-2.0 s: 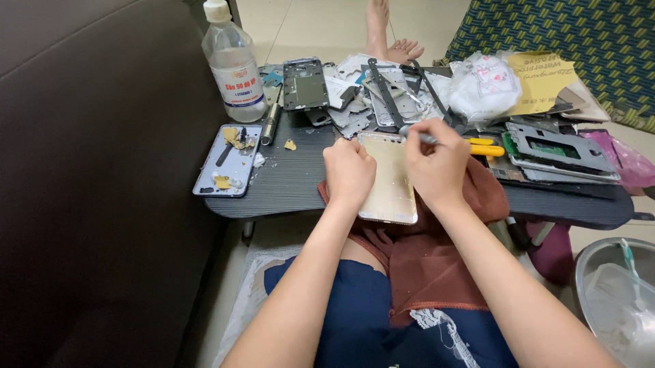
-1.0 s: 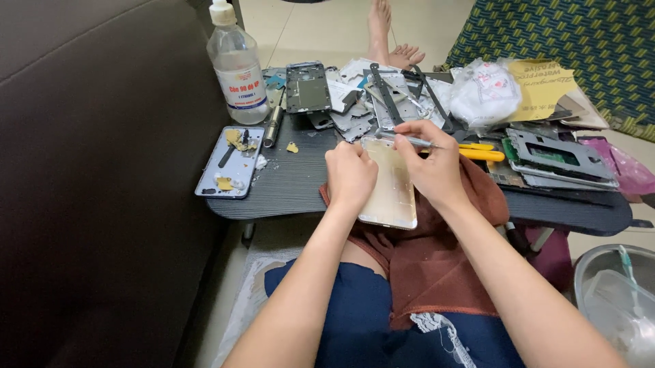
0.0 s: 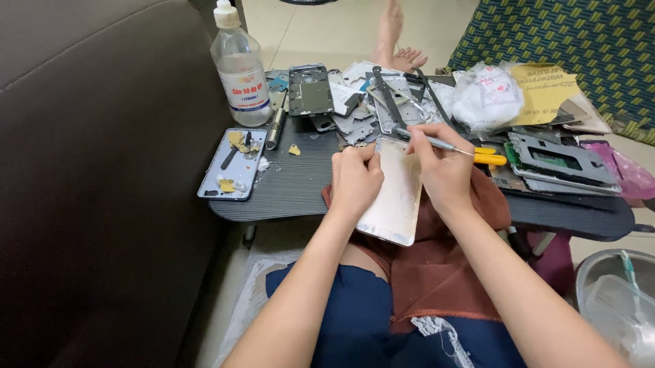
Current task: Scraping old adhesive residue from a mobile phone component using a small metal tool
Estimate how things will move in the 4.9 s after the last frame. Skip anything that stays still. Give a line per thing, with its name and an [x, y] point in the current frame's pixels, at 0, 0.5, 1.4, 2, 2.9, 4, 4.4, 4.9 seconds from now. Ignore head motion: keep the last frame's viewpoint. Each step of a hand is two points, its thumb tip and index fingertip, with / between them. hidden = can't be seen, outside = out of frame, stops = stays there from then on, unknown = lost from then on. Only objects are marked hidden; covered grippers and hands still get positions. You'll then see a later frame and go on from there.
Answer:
gold phone back cover: [395, 191] [395, 189] [393, 193] [384, 174] [375, 171] stops
small silver screwdriver: [434, 141] [456, 136] [406, 149] [453, 132] [403, 161] [397, 163] [404, 165] [441, 133]
left hand: [370, 157]/[373, 174] [369, 157]/[377, 152] [368, 159]/[371, 176] [353, 149]/[353, 142] [349, 151]/[336, 146] stops
right hand: [415, 129]/[406, 125] [462, 118]/[450, 130] [391, 148]/[389, 143] [444, 118]/[438, 125] [404, 136]/[408, 142] [395, 140]/[402, 144] [399, 143]/[404, 149] [456, 105]/[440, 123]

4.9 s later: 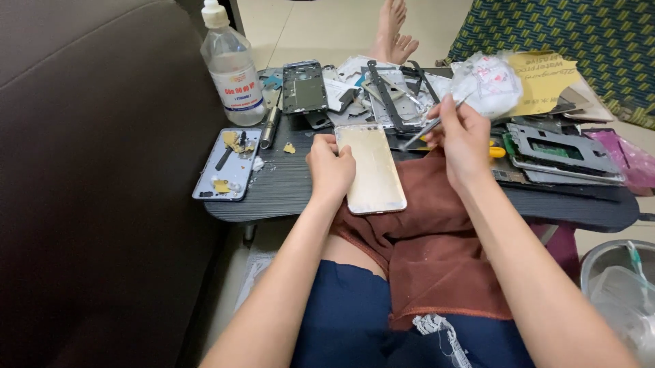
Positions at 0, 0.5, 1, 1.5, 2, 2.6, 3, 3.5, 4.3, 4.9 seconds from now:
small silver screwdriver: [433, 125] [390, 161] [378, 171] [378, 167] [386, 167] [409, 116] [397, 125] [378, 121] [375, 133] [383, 131]
right hand: [447, 96]/[432, 115] [371, 144]/[373, 149] [358, 165]/[364, 171] [362, 163]/[365, 169] [370, 164]/[371, 171] [406, 104]/[403, 111] [384, 117]/[385, 122] [373, 110]/[368, 119] [377, 127]/[374, 122] [393, 124]/[386, 120]

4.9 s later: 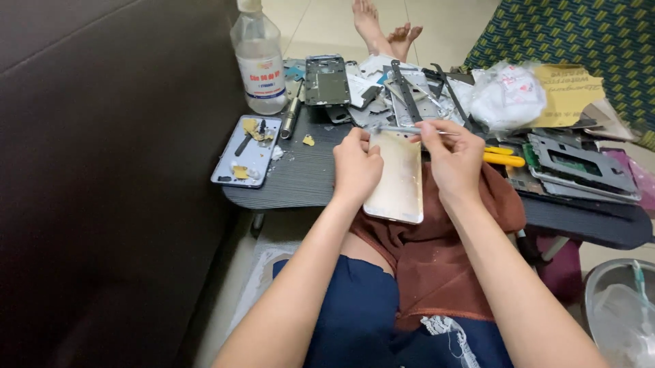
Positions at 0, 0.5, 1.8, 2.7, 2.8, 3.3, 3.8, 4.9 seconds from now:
small silver screwdriver: [412, 131] [419, 142] [422, 142] [428, 142] [427, 139] [418, 140] stops
left hand: [372, 147]/[369, 140] [369, 160]/[365, 152] [365, 203]/[370, 180] [376, 221]/[372, 201] stops
right hand: [423, 125]/[417, 121] [430, 127]/[422, 135] [433, 126]/[427, 135] [419, 124]/[416, 129] [424, 124]/[418, 131] [409, 128]/[408, 136] [414, 127]/[413, 135] [411, 132]/[410, 139]

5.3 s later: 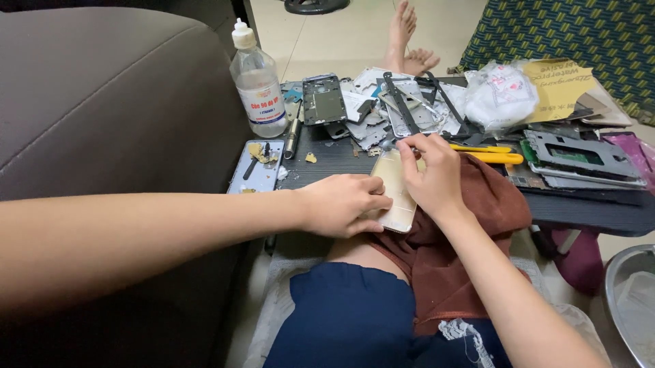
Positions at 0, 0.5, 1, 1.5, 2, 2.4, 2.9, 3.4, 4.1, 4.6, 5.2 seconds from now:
right hand: [401, 143]/[400, 148] [402, 143]/[403, 151] [399, 143]/[398, 150] [401, 141]/[401, 151] [409, 140]/[407, 152] [404, 143]/[405, 154] [398, 142]/[398, 152] [394, 145]/[395, 152] [404, 140]/[402, 137] [412, 136]/[412, 138] [401, 141]/[402, 144]

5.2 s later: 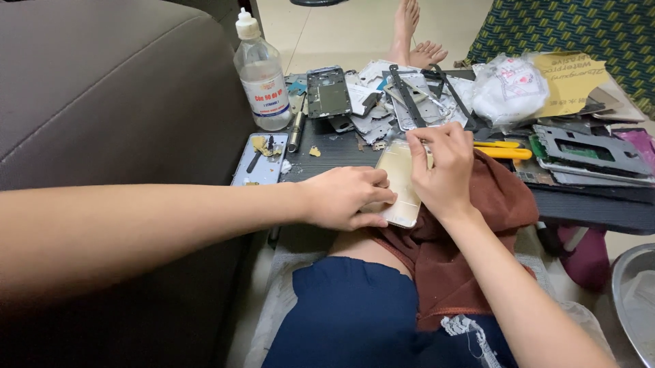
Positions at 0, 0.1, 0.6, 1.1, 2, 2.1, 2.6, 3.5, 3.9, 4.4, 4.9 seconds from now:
left hand: [385, 225]/[386, 204] [385, 224]/[387, 204] [384, 225]/[386, 204] [354, 220]/[375, 199] [325, 201]/[338, 188] [338, 207]/[350, 192] [339, 220]/[355, 206] [332, 219]/[372, 204] [324, 223]/[368, 214] [325, 223]/[368, 212] [338, 228]/[371, 212]

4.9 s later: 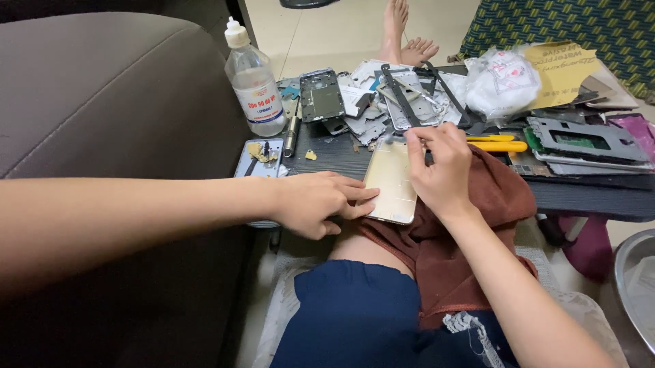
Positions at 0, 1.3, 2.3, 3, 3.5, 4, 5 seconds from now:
left hand: [337, 230]/[370, 212] [315, 214]/[350, 198] [315, 234]/[358, 207] [316, 234]/[360, 207] [320, 232]/[361, 206] [287, 211]/[323, 191] [321, 242]/[366, 213]

